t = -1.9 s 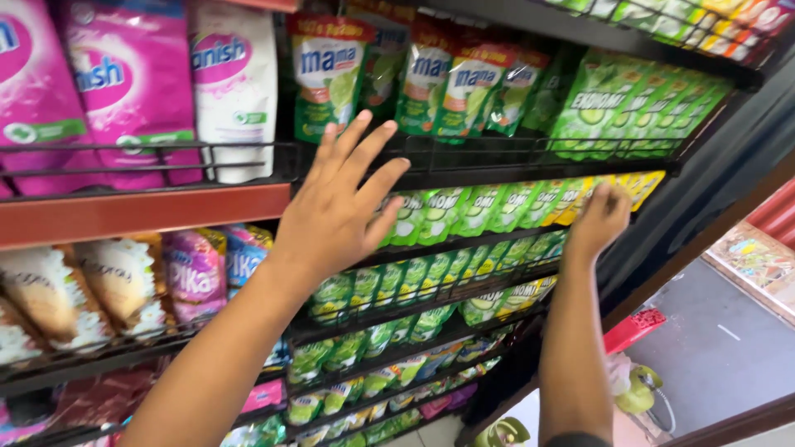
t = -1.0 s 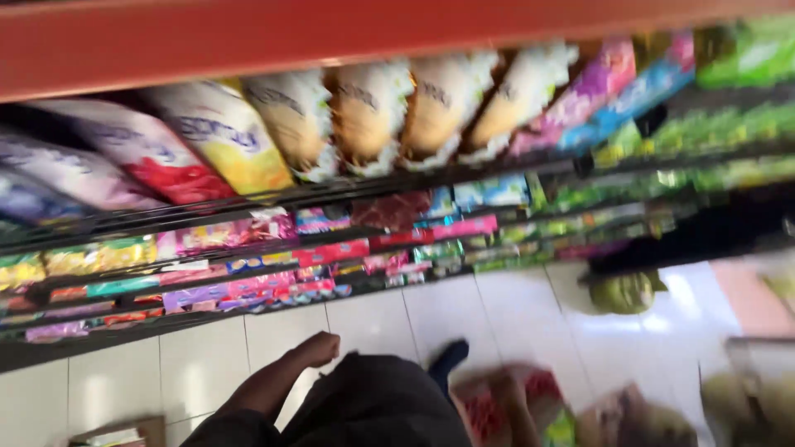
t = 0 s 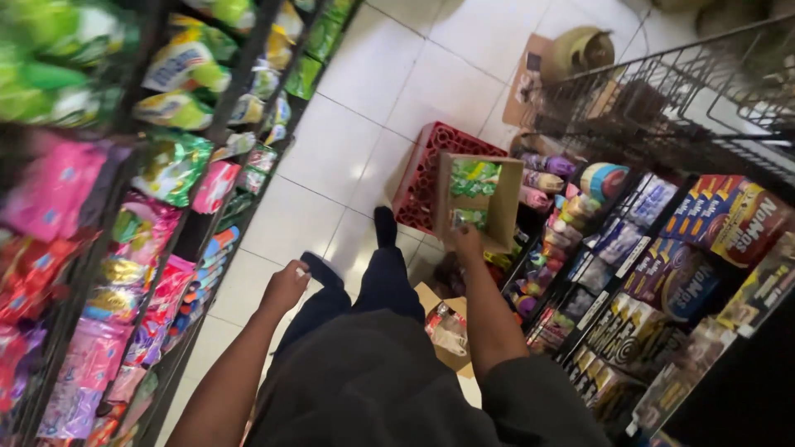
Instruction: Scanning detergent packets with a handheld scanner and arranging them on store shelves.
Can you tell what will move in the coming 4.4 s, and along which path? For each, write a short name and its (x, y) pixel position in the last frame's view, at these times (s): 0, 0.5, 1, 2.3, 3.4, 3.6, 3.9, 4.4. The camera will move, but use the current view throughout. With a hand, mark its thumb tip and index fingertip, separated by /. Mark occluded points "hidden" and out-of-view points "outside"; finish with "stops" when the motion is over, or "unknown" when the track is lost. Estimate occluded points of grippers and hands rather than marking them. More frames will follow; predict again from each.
green Ekonomi detergent pouch: hidden hidden hidden (481, 191) (257, 381) (194, 434) outside outside
left hand: (310, 277)/(306, 271) (351, 264)/(346, 258) (342, 272)/(337, 266) (353, 271)/(349, 268) (214, 419)/(209, 389) outside outside outside
right hand: (455, 227)/(458, 227) (471, 174)/(463, 175) (470, 161)/(466, 160) (473, 195)/(476, 196) (291, 334)/(287, 324) (233, 388)/(236, 380) outside outside

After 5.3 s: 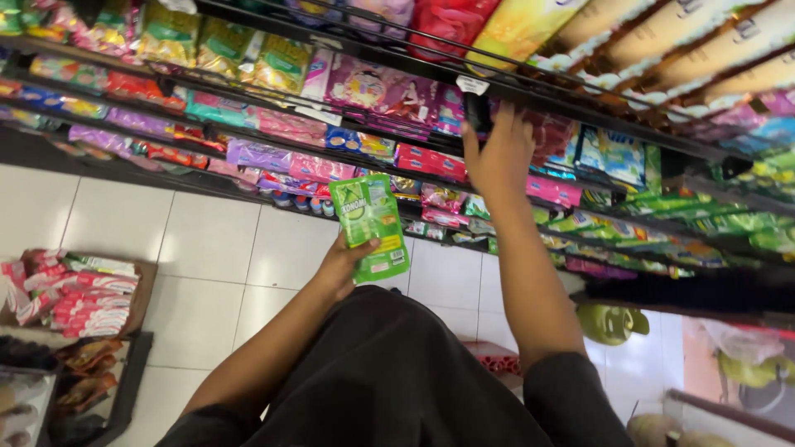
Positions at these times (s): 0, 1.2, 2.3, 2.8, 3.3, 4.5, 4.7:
green Ekonomi detergent pouch: (370, 227) (307, 210) (291, 211) (327, 207) (356, 223) outside outside
black handheld barcode scanner: (477, 112) (390, 286) (365, 292) (477, 130) (475, 112) hidden hidden
left hand: (377, 243)/(373, 220) (278, 210)/(319, 204) (262, 211)/(305, 205) (305, 209)/(340, 200) (349, 229)/(361, 199) (694, 349)/(716, 316) outside
right hand: (465, 128)/(498, 98) (380, 312)/(382, 305) (355, 319)/(354, 308) (463, 163)/(495, 132) (421, 214)/(423, 184) (699, 343)/(713, 322) outside

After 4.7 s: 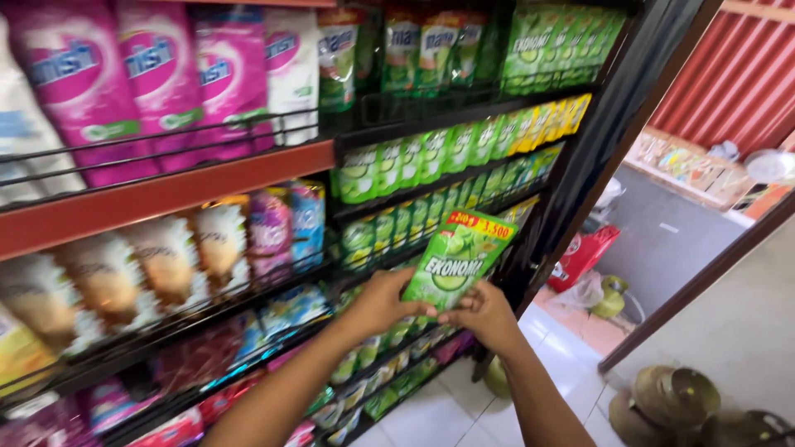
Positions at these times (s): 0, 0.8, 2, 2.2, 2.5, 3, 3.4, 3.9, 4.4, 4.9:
green Ekonomi detergent pouch: (456, 263) (539, 53) (505, 40) (513, 43) (515, 43) (507, 58) (507, 58) hidden hidden hidden
left hand: (433, 312)/(430, 277) (495, 70)/(495, 32) (494, 99)/(473, 80) (495, 106)/(478, 83) (494, 108)/(478, 83) (501, 79)/(496, 62) (462, 314)/(471, 299) outside outside outside
right hand: (444, 318)/(445, 285) (518, 59)/(516, 40) (508, 63)/(510, 63) (512, 70)/(515, 67) (518, 70)/(522, 62) (529, 101)/(543, 107) (447, 415)/(453, 416) outside outside outside

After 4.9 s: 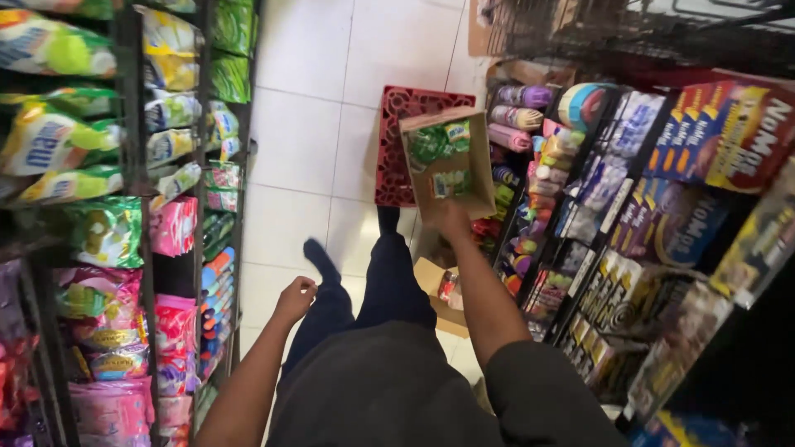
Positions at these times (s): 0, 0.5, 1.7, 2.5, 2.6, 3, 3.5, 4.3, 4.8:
small green Mama detergent pouch: (450, 184) (448, 178) (316, 294) outside outside outside outside outside outside
left hand: (315, 284)/(311, 281) (347, 258)/(345, 256) (274, 288)/(309, 262) outside outside outside outside outside outside
right hand: (438, 210)/(440, 209) (454, 176)/(458, 171) (327, 314)/(343, 317) outside outside outside outside outside outside

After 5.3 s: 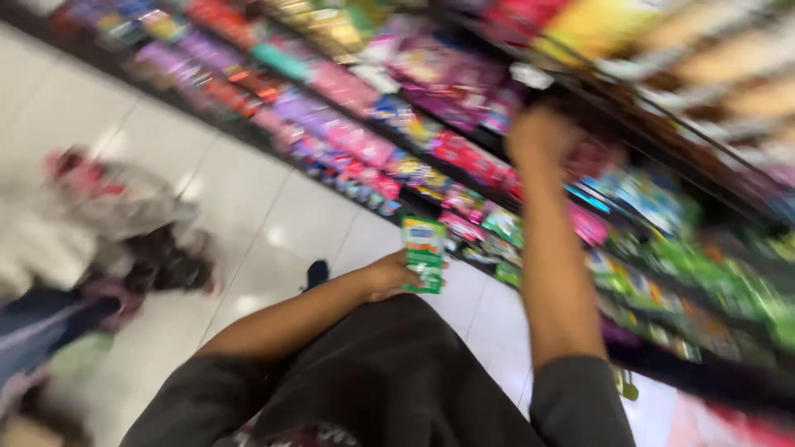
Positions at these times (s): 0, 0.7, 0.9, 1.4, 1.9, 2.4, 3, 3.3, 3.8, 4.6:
black handheld barcode scanner: hidden (490, 297) (469, 365) (492, 358) (498, 299) (496, 280) (506, 266) (500, 258) (485, 246) (480, 232)
small green Mama detergent pouch: (424, 256) (458, 239) (476, 293) (505, 271) (498, 223) (485, 208) (455, 210) (446, 204) (426, 196) (423, 191)
left hand: (420, 288)/(440, 254) (428, 270)/(443, 268) (461, 304)/(480, 306) (512, 266)/(517, 278) (492, 238)/(509, 228) (480, 221)/(493, 214) (454, 209)/(465, 210) (451, 204)/(459, 205) (435, 196)/(439, 197) (435, 194)/(436, 193)
right hand: (514, 111)/(557, 106) (435, 307)/(486, 300) (417, 358)/(454, 355) (466, 361)/(485, 357) (477, 311)/(480, 316) (479, 295)/(485, 294) (530, 286)/(512, 251) (528, 276)/(500, 242) (515, 251)/(482, 227) (514, 236)/(475, 212)

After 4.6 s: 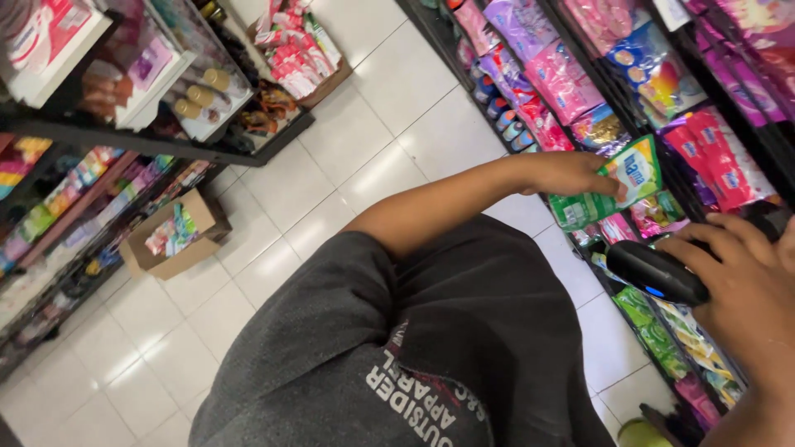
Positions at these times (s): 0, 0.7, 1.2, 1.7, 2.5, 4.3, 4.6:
black handheld barcode scanner: (658, 272) (642, 299) (650, 299) (677, 309) outside hidden hidden
small green Mama detergent pouch: (607, 184) (629, 202) (649, 222) (655, 231) (611, 198) (613, 356) outside
left hand: (623, 195)/(620, 193) (636, 205)/(630, 209) (668, 222)/(651, 225) (675, 235)/(660, 245) (631, 194)/(621, 208) (592, 363)/(625, 366) outside
right hand: (702, 300)/(667, 245) (672, 323)/(656, 278) (683, 339)/(685, 290) (716, 335)/(707, 298) outside (594, 366)/(621, 364) outside

